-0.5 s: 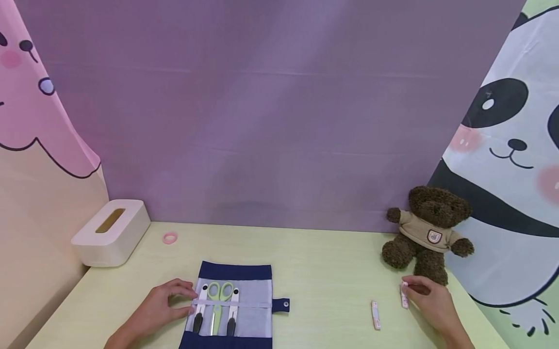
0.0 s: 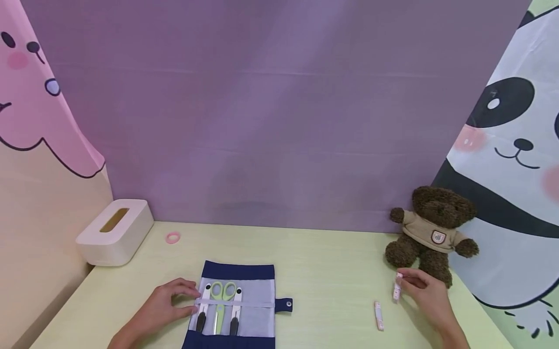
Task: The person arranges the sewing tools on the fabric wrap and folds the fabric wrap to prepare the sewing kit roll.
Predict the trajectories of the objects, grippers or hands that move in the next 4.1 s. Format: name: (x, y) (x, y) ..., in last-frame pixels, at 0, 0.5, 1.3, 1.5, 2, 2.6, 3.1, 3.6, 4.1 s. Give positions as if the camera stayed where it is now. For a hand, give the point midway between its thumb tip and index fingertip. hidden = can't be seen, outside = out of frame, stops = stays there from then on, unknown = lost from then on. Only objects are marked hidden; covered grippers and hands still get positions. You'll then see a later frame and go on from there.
small pink patterned clipper: (397, 287) (369, 273) (316, 264) (302, 265) (272, 272) (251, 283) (251, 287) stops
left hand: (214, 298) (215, 298) (214, 297) (214, 297) (215, 298) (214, 297) (214, 293) (249, 295) (258, 298)
right hand: (402, 270) (375, 258) (324, 251) (312, 253) (283, 258) (262, 268) (262, 272) stops

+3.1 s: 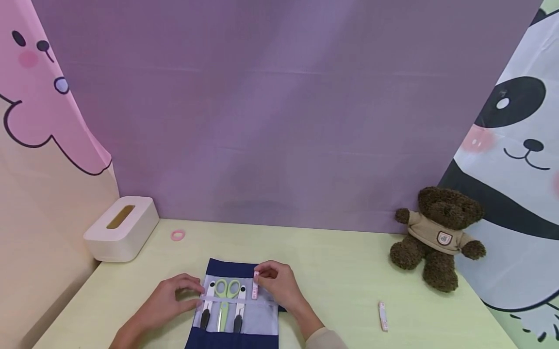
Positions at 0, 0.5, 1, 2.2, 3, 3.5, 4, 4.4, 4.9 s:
left hand: (219, 291) (253, 294) (262, 296) stops

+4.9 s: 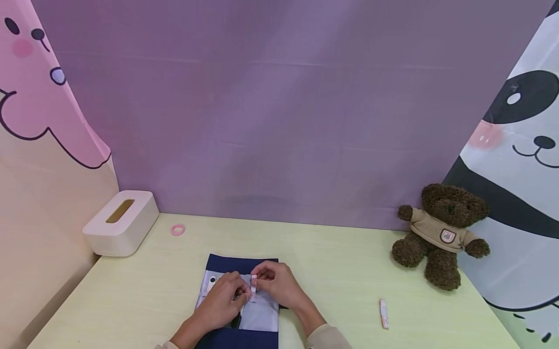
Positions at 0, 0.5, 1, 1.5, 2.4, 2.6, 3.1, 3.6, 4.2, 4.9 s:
small pink patterned clipper: (253, 288) (253, 290) (253, 291) (252, 293) (252, 294) (252, 294) (253, 295) (253, 298) stops

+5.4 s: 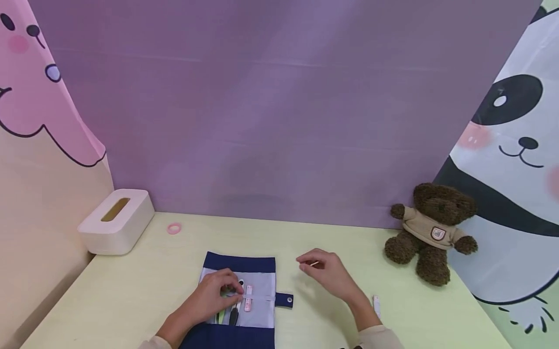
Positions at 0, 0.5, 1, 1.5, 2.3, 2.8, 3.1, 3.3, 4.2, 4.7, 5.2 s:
small pink and white clipper: (377, 308) (377, 308) (378, 309) (377, 308) (349, 288) (307, 276) (294, 273) (287, 274) (271, 283) stops
right hand: (308, 261) (377, 278) (381, 292) (381, 293) (357, 272) (317, 263) (305, 260) (298, 261) (281, 268) stops

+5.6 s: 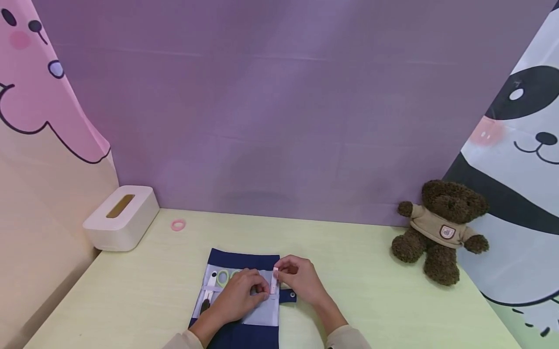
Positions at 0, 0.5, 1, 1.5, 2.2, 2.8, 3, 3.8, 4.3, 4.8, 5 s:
navy and lavender fabric tool wrap: (238, 296) (238, 296) (238, 296) (238, 296) (238, 296) (238, 296) (238, 296) (238, 296) (238, 296) (249, 292) (258, 287)
small pink patterned clipper: (253, 296) (253, 296) (253, 296) (253, 296) (253, 296) (253, 296) (253, 296) (253, 296) (253, 297) (261, 286) (268, 278)
small pink and white clipper: (274, 280) (274, 280) (273, 283) (272, 288) (271, 294) (271, 296) (272, 297) (272, 297) (272, 297) (278, 281) (282, 269)
left hand: (280, 290) (280, 290) (280, 288) (279, 288) (279, 287) (279, 288) (278, 284) (232, 251) (229, 253) (226, 259) (225, 267)
right hand: (285, 267) (285, 268) (284, 269) (282, 273) (282, 279) (282, 280) (283, 277) (286, 318) (281, 333) (297, 313) (311, 292)

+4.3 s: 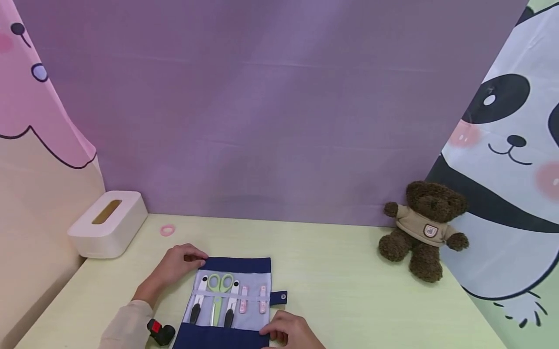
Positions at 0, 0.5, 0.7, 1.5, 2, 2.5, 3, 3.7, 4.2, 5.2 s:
navy and lavender fabric tool wrap: (228, 300) (239, 295) (249, 290) (260, 289) (266, 290) (276, 284) (276, 285) (276, 284) (275, 277) (275, 276)
small pink patterned clipper: (244, 300) (251, 289) (258, 281) (265, 274) (268, 275) (275, 271) stops
small pink and white clipper: (263, 300) (268, 283) (272, 271) (273, 260) (270, 260) (274, 256) stops
left hand: (220, 257) (216, 263) (215, 271) (225, 284) (234, 306) (249, 310) (254, 313) (251, 300) (247, 281) (253, 288)
right hand: (272, 334) (287, 314) (301, 293) (313, 275) (312, 267) (316, 257) (320, 295) (318, 297) (323, 280) (316, 289)

